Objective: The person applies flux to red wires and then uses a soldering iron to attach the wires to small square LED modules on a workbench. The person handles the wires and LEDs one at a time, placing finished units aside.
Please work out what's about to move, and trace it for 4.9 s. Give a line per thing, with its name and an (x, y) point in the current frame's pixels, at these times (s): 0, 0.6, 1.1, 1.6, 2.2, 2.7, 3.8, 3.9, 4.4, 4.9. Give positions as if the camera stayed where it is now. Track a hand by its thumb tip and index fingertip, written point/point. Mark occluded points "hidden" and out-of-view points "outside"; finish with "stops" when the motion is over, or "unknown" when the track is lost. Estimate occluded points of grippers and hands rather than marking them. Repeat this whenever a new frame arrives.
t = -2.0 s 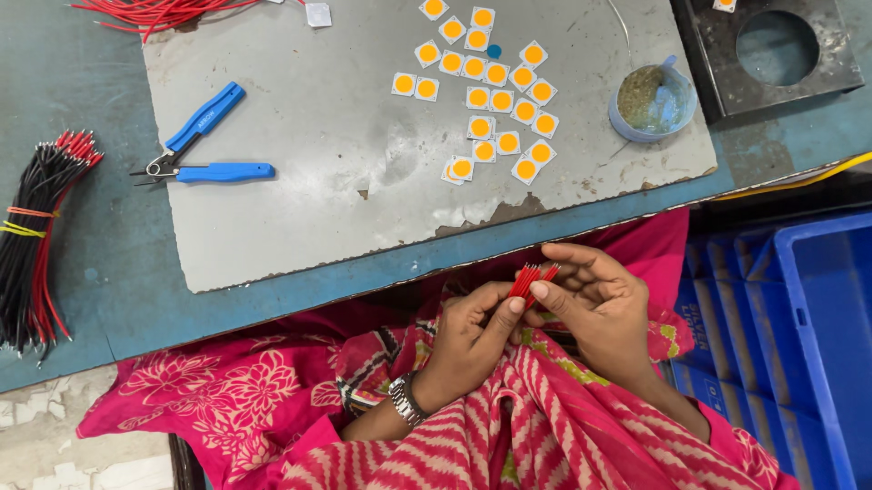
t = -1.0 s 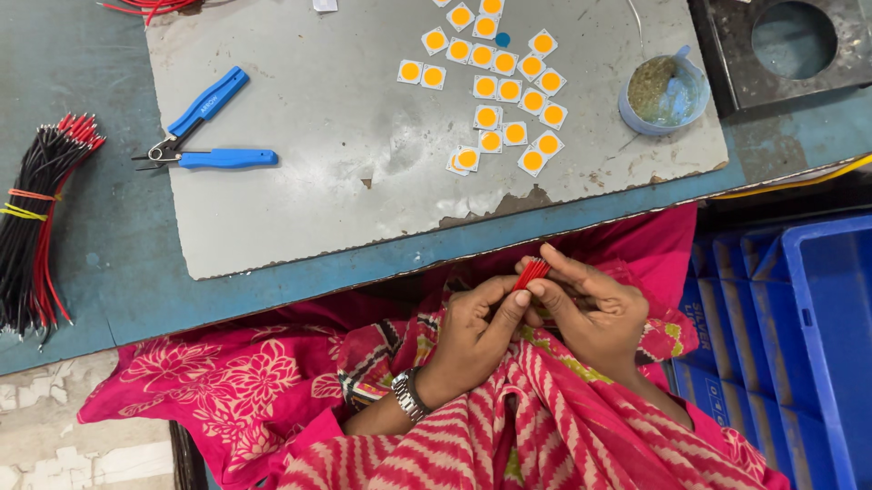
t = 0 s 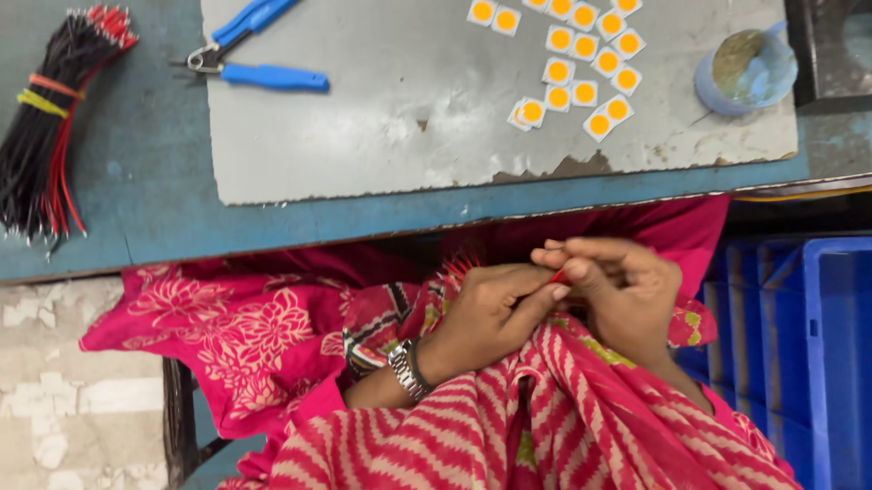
small bunch of red wires: (552, 279) (595, 268) (642, 260) (654, 246) (629, 267) (643, 289) (691, 277) (685, 271) (567, 257) (538, 239)
left hand: (559, 291)/(564, 283) (591, 284)/(597, 274) (637, 273)/(646, 263) (655, 258)/(659, 258) (618, 281)/(624, 271) (631, 301)/(635, 286) (677, 301)/(671, 293) (673, 303)/(662, 296) (556, 267)/(560, 262) (526, 251)/(531, 285)
right hand: (576, 262)/(576, 234) (611, 265)/(581, 246) (652, 261)/(631, 247) (659, 248)/(634, 236) (638, 263)/(610, 254) (643, 290)/(627, 273) (686, 276)/(667, 264) (687, 274)/(666, 259) (728, 170)/(778, 133) (690, 120)/outside

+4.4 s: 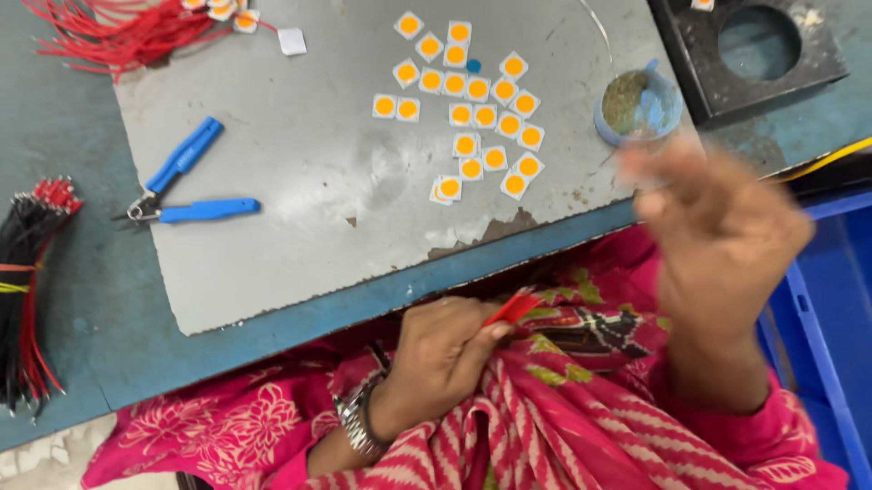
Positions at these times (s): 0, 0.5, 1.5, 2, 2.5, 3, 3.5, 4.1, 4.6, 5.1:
small bunch of red wires: (510, 312) (482, 298) (576, 314) (571, 314) (574, 315) (575, 311) (583, 312) (584, 310) (583, 311) (570, 306)
small blue flux cup: (639, 108) (639, 108) (624, 287) (615, 285) (614, 286) (617, 284) (623, 278) (619, 282) (633, 273) (635, 272)
left hand: (501, 324)/(505, 317) (470, 314)/(486, 341) (564, 317)/(554, 360) (559, 315)/(552, 355) (560, 316)/(554, 356) (562, 311)/(555, 351) (568, 313)/(562, 354) (579, 314)/(569, 342) (572, 316)/(563, 348) (559, 311)/(560, 316)
right hand: (629, 210)/(663, 170) (600, 157)/(725, 37) (599, 309)/(723, 273) (593, 310)/(716, 278) (592, 310)/(709, 279) (596, 304)/(720, 269) (602, 301)/(728, 262) (596, 308)/(735, 267) (606, 296)/(754, 258) (608, 295)/(752, 255)

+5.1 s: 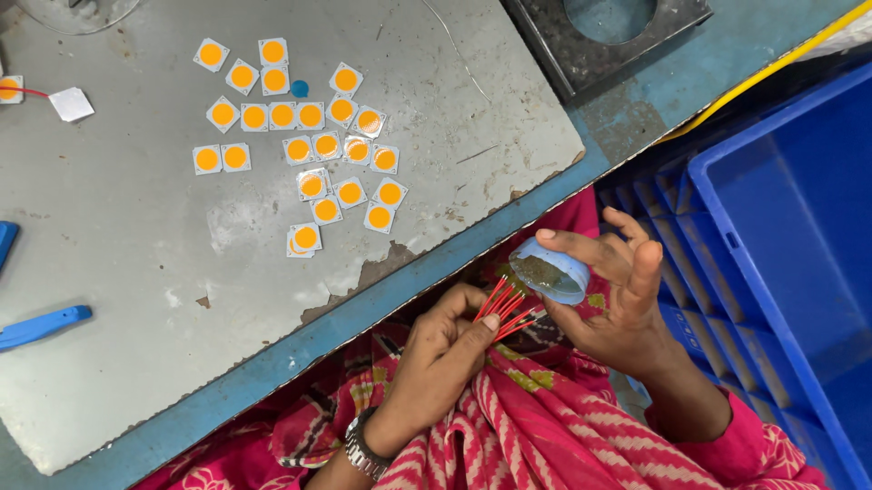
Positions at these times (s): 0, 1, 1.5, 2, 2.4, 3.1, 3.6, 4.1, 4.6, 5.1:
small bunch of red wires: (501, 310) (484, 307) (495, 313) (490, 314) (491, 312) (486, 314) (484, 311) stops
small blue flux cup: (549, 271) (552, 274) (546, 280) (563, 261) (551, 272) (548, 276) (545, 279) (547, 288) (526, 311) (519, 323)
left hand: (489, 320)/(494, 322) (473, 314)/(472, 315) (490, 335)/(486, 318) (480, 320)/(485, 308) (481, 314)/(487, 327) (481, 322)/(476, 330) (479, 322)/(475, 333) (493, 324)/(470, 343) (490, 318)/(489, 315) (495, 316)/(491, 310)
right hand: (539, 289)/(651, 243) (540, 301)/(669, 222) (536, 319)/(655, 188) (549, 297)/(688, 190) (537, 302)/(661, 230) (537, 305)/(657, 240) (538, 306)/(652, 240) (541, 309)/(662, 255) (525, 344)/(520, 271) (518, 357)/(515, 274)

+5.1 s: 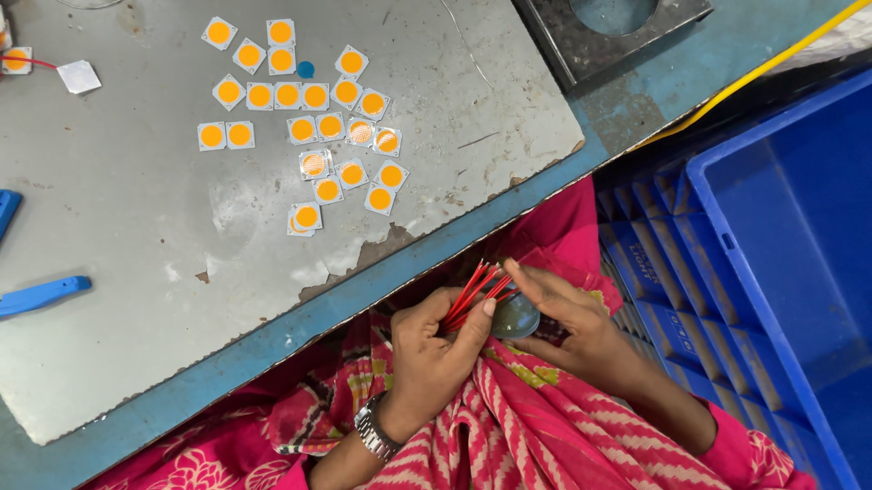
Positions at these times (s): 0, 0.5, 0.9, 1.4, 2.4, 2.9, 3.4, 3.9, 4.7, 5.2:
small blue flux cup: (512, 313) (509, 316) (530, 292) (538, 297) (543, 292) (540, 293) (534, 296) (536, 297) (552, 280) (553, 295)
left hand: (488, 304)/(485, 299) (486, 297)/(484, 295) (485, 311)/(477, 326) (483, 318)/(467, 336) (482, 311)/(481, 315) (481, 307)/(465, 328) (483, 316)/(461, 331) (484, 312)/(465, 330) (481, 313)/(467, 327) (469, 310)/(461, 325)
right hand: (510, 347)/(510, 263) (509, 350)/(519, 252) (525, 320)/(620, 243) (526, 321)/(625, 263) (530, 315)/(628, 256) (527, 318)/(633, 264) (523, 313)/(617, 295) (524, 314)/(634, 299) (540, 310)/(683, 251) (542, 314)/(691, 280)

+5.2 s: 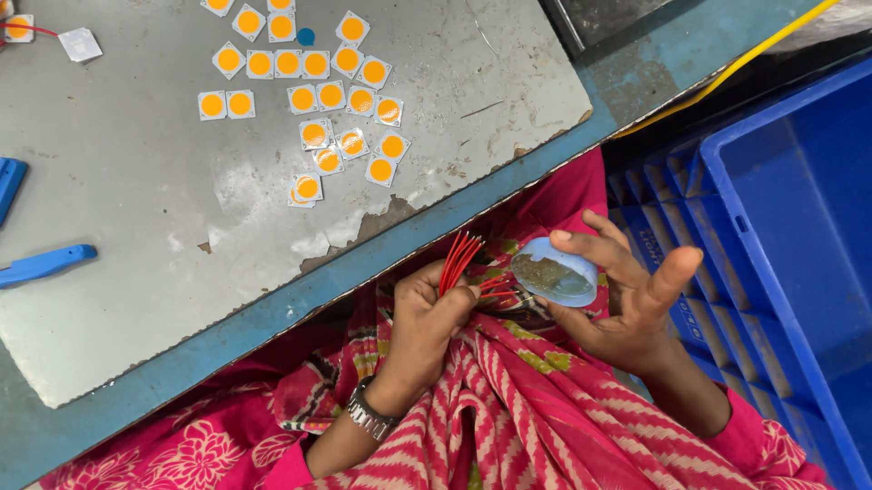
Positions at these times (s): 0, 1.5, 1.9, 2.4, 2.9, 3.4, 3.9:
small bunch of red wires: (461, 272) (458, 269) (485, 306) (492, 328) (465, 285) stops
small blue flux cup: (555, 272) (567, 260) (562, 255) (564, 255) (562, 247) (553, 263) (549, 269)
left hand: (471, 289)/(462, 303) (477, 287)/(467, 300) (502, 307)/(487, 297) (504, 323)/(490, 317) (482, 296)/(479, 304) (486, 294)/(479, 300) (483, 290)/(474, 296)
right hand: (543, 293)/(694, 255) (558, 290)/(709, 230) (557, 293)/(698, 175) (561, 294)/(701, 178) (554, 290)/(701, 179) (544, 304)/(684, 208) (540, 308)/(678, 219)

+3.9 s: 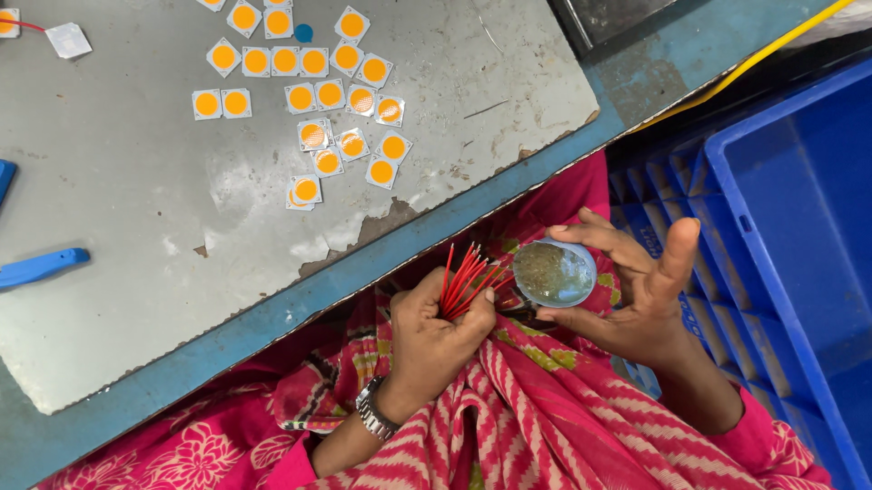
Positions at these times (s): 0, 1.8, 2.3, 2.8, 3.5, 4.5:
small bunch of red wires: (466, 289) outside (100, 299) (182, 234) (197, 234) (209, 234)
small blue flux cup: (553, 272) (569, 45) stops
square yellow LED module: (206, 103) (206, 103) (206, 103) (270, 188) (291, 199) (298, 210)
blue-handled wire cutters: (27, 256) (27, 256) (27, 256) (27, 256) outside outside
left hand: (485, 292)/(476, 297) outside (151, 291)/(113, 274) (242, 220)/(227, 227) (277, 244)/(265, 211) (296, 268)/(283, 219)

